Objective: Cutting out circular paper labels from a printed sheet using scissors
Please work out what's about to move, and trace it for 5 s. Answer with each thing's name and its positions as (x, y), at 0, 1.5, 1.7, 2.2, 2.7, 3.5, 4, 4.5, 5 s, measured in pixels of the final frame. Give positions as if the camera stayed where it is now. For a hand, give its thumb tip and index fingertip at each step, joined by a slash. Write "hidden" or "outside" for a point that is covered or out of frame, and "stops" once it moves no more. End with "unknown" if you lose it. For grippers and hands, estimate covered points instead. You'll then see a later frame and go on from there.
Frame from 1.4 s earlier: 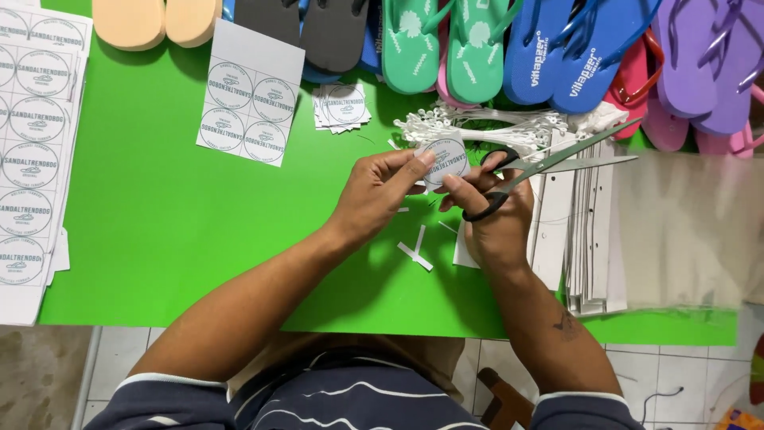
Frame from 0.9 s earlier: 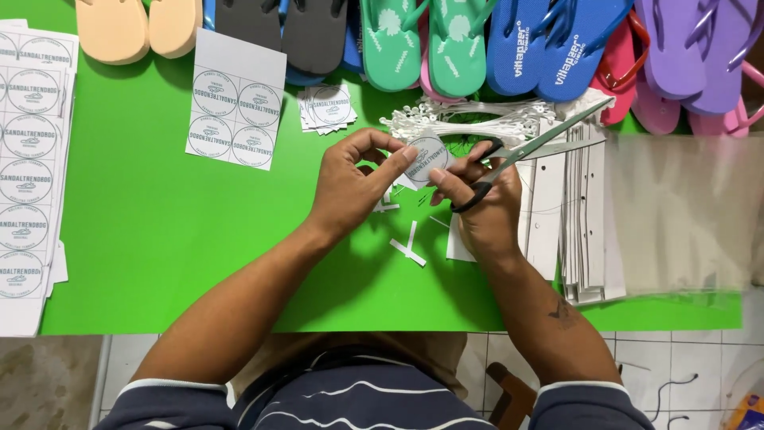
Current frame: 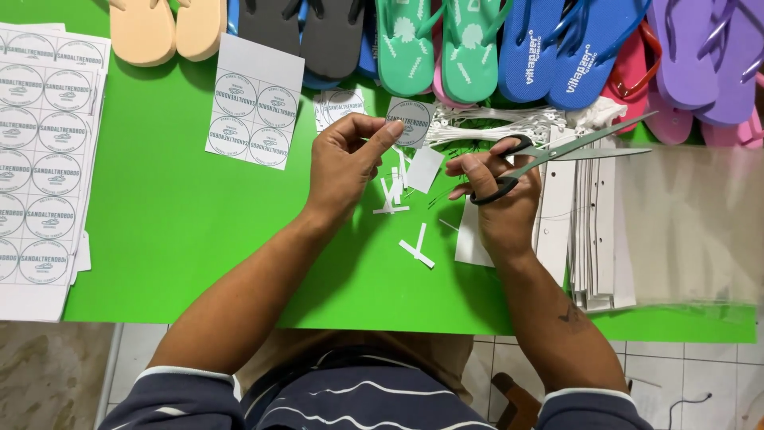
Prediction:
black-handled scissors: (540, 158) (518, 168) (517, 169) (513, 169) (497, 159) (489, 147) (489, 147) (524, 149) (537, 131)
single printed paper label: (409, 123) (339, 103) stops
label sheet with blank margin: (254, 102) (254, 102) (254, 102) (254, 102) (254, 102) (254, 102) (270, 100) (328, 65) (438, 129)
left hand: (398, 127)/(391, 130) (340, 105)/(346, 126) (332, 101)/(336, 123) (342, 104)/(322, 107) (468, 245)/(462, 155) (352, 85)/(321, 59) (251, 87)/(210, 67) (304, 56)/(301, 62) (419, 144)/(412, 136)
right hand: (469, 156)/(494, 149) (453, 168)/(480, 157) (451, 170)/(479, 157) (448, 174)/(477, 162) (450, 180)/(446, 192) (453, 175)/(444, 176) (451, 174)/(444, 172) (463, 168)/(467, 154) (475, 150)/(510, 137)

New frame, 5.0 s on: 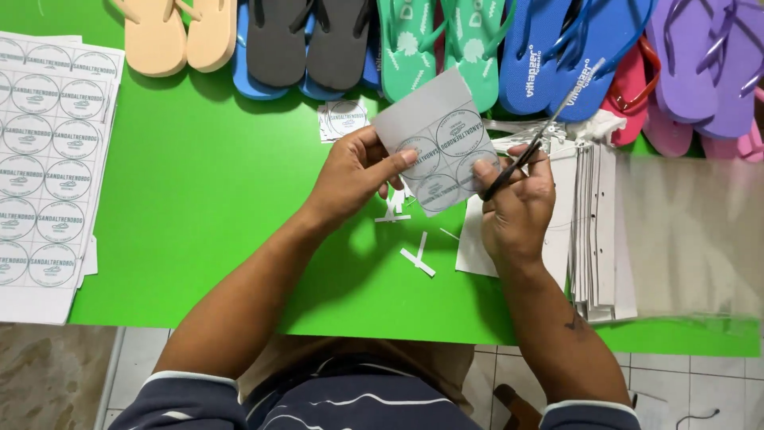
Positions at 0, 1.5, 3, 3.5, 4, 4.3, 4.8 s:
black-handled scissors: (535, 143) (528, 139) (428, 200) stops
label sheet with blank margin: (438, 140) (420, 145) (348, 55) (379, 86) (387, 106) (389, 109) (392, 110)
left hand: (419, 155)/(412, 146) (416, 151)/(402, 161) (352, 91)/(347, 102) (383, 113)/(375, 114) (393, 122)/(386, 115) (395, 123)/(388, 117) (398, 126)/(388, 119)
right hand: (474, 160)/(508, 149) (495, 157)/(501, 146) (420, 247)/(416, 238) (425, 241)/(406, 240) (423, 228)/(414, 238) stops

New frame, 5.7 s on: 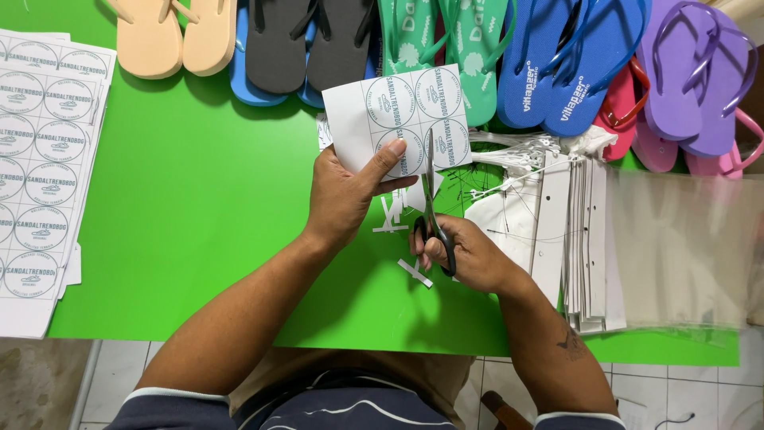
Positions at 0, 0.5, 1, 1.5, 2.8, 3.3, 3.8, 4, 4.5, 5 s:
left hand: (406, 142)/(392, 132) (406, 142)/(394, 132) (404, 141)/(393, 131) (404, 138)/(393, 127) (391, 114)/(378, 129) (395, 126)/(383, 142) (398, 134)/(386, 152) stops
right hand: (424, 236)/(417, 250) (423, 237)/(416, 251) (418, 239)/(416, 251) (419, 238)/(418, 254) (410, 243)/(421, 255) stops

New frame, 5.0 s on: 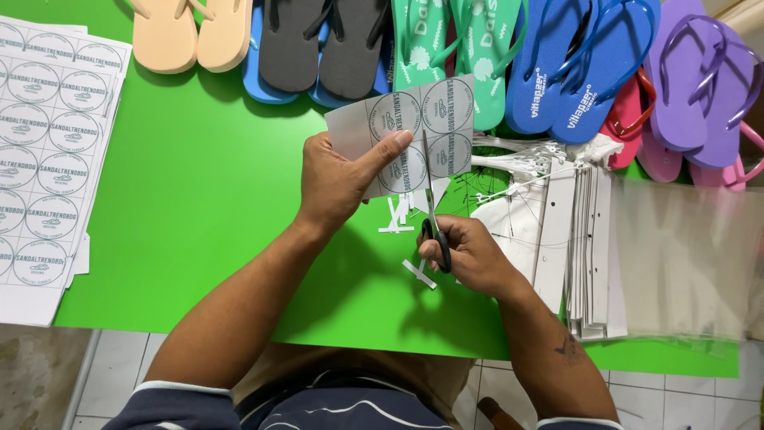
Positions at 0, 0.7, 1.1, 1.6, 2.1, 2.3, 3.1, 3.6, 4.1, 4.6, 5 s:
label sheet with blank margin: (402, 135) (405, 140) (405, 141) (410, 147) (409, 146) (410, 147) (413, 153) (410, 153) (414, 160) (413, 160) (412, 166)
left hand: (410, 134)/(399, 151) (414, 135)/(401, 153) (416, 135)/(402, 153) (421, 143)/(405, 159) (419, 142)/(406, 160) (419, 140)/(406, 156) (420, 146)/(411, 159) (424, 147)/(413, 157) (427, 155)/(417, 163) stops

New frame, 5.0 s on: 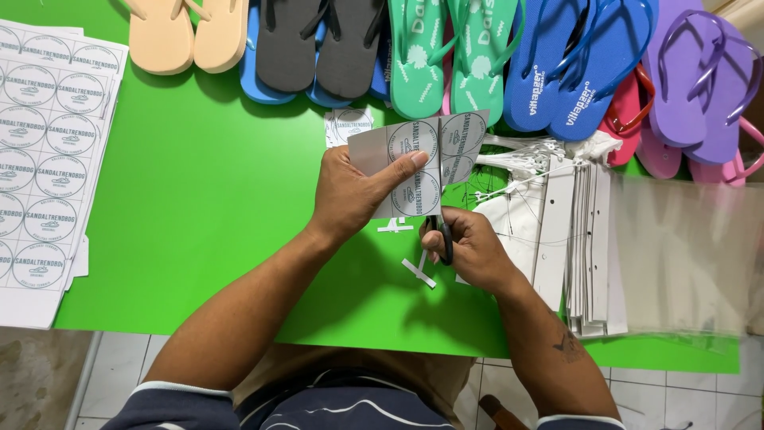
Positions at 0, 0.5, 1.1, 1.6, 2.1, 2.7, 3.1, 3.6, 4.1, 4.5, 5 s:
black-handled scissors: (439, 198) (439, 199) (443, 198) (473, 180) (502, 171) (499, 169) (510, 188) (516, 185) (530, 180) (529, 187) (534, 184)
label sheet with blank margin: (409, 165) (407, 165) (400, 171) (373, 142) (338, 199) (353, 369) (353, 369) (353, 369) (353, 369) (454, 422) (275, 162)
two-label paper strip: hidden hidden hidden (426, 220) (426, 220) (424, 219) (427, 221) (446, 209) (452, 198) stops
left hand: (425, 159)/(415, 165) (423, 159)/(416, 164) (427, 163)/(419, 167) (407, 132)/(382, 137) (361, 206)/(353, 187) (421, 234)/(410, 183) (423, 218)/(407, 208) (435, 196)/(410, 166) (326, 415)/(313, 350) (416, 425)/(431, 424) (269, 174)/(222, 89)
right hand: (419, 235)/(425, 246) (419, 234)/(425, 245) (421, 233)/(427, 244) (449, 204)/(445, 223) (482, 183)/(469, 208) (479, 178)/(466, 205) (438, 206)/(478, 182) (456, 190)/(498, 180) (467, 189)/(508, 176) (470, 189)/(512, 178) (466, 185)/(506, 175)

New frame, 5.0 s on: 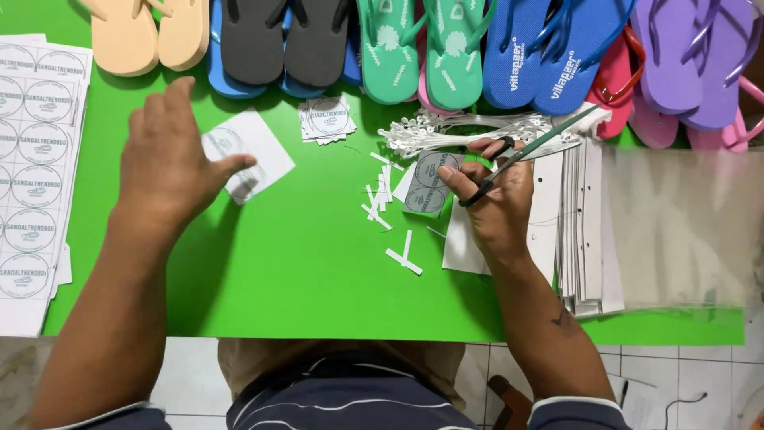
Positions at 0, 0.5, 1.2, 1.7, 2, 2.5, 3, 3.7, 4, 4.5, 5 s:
black-handled scissors: (513, 160) (541, 153) (522, 155) (545, 148) (526, 161) (450, 161) (401, 207) (401, 199) stops
label sheet with blank margin: (248, 155) (195, 140) stops
two-label paper strip: (432, 183) (422, 161) (402, 152) (392, 145) (406, 159) (353, 101) (366, 119) (379, 133) stops
left hand: (245, 168)/(187, 84) (425, 176)/(416, 178) (414, 171)/(405, 174) (385, 143)/(378, 151) (398, 155)/(388, 163) (338, 105)/(332, 118) (353, 128)/(348, 138) (365, 139)/(360, 156) stops
right hand: (444, 166)/(485, 153) (457, 156)/(491, 150) (442, 168)/(480, 155) (478, 146)/(487, 146) (437, 171)/(473, 154) (446, 179)/(420, 202) (390, 245)/(391, 247) (384, 234)/(392, 243) stops

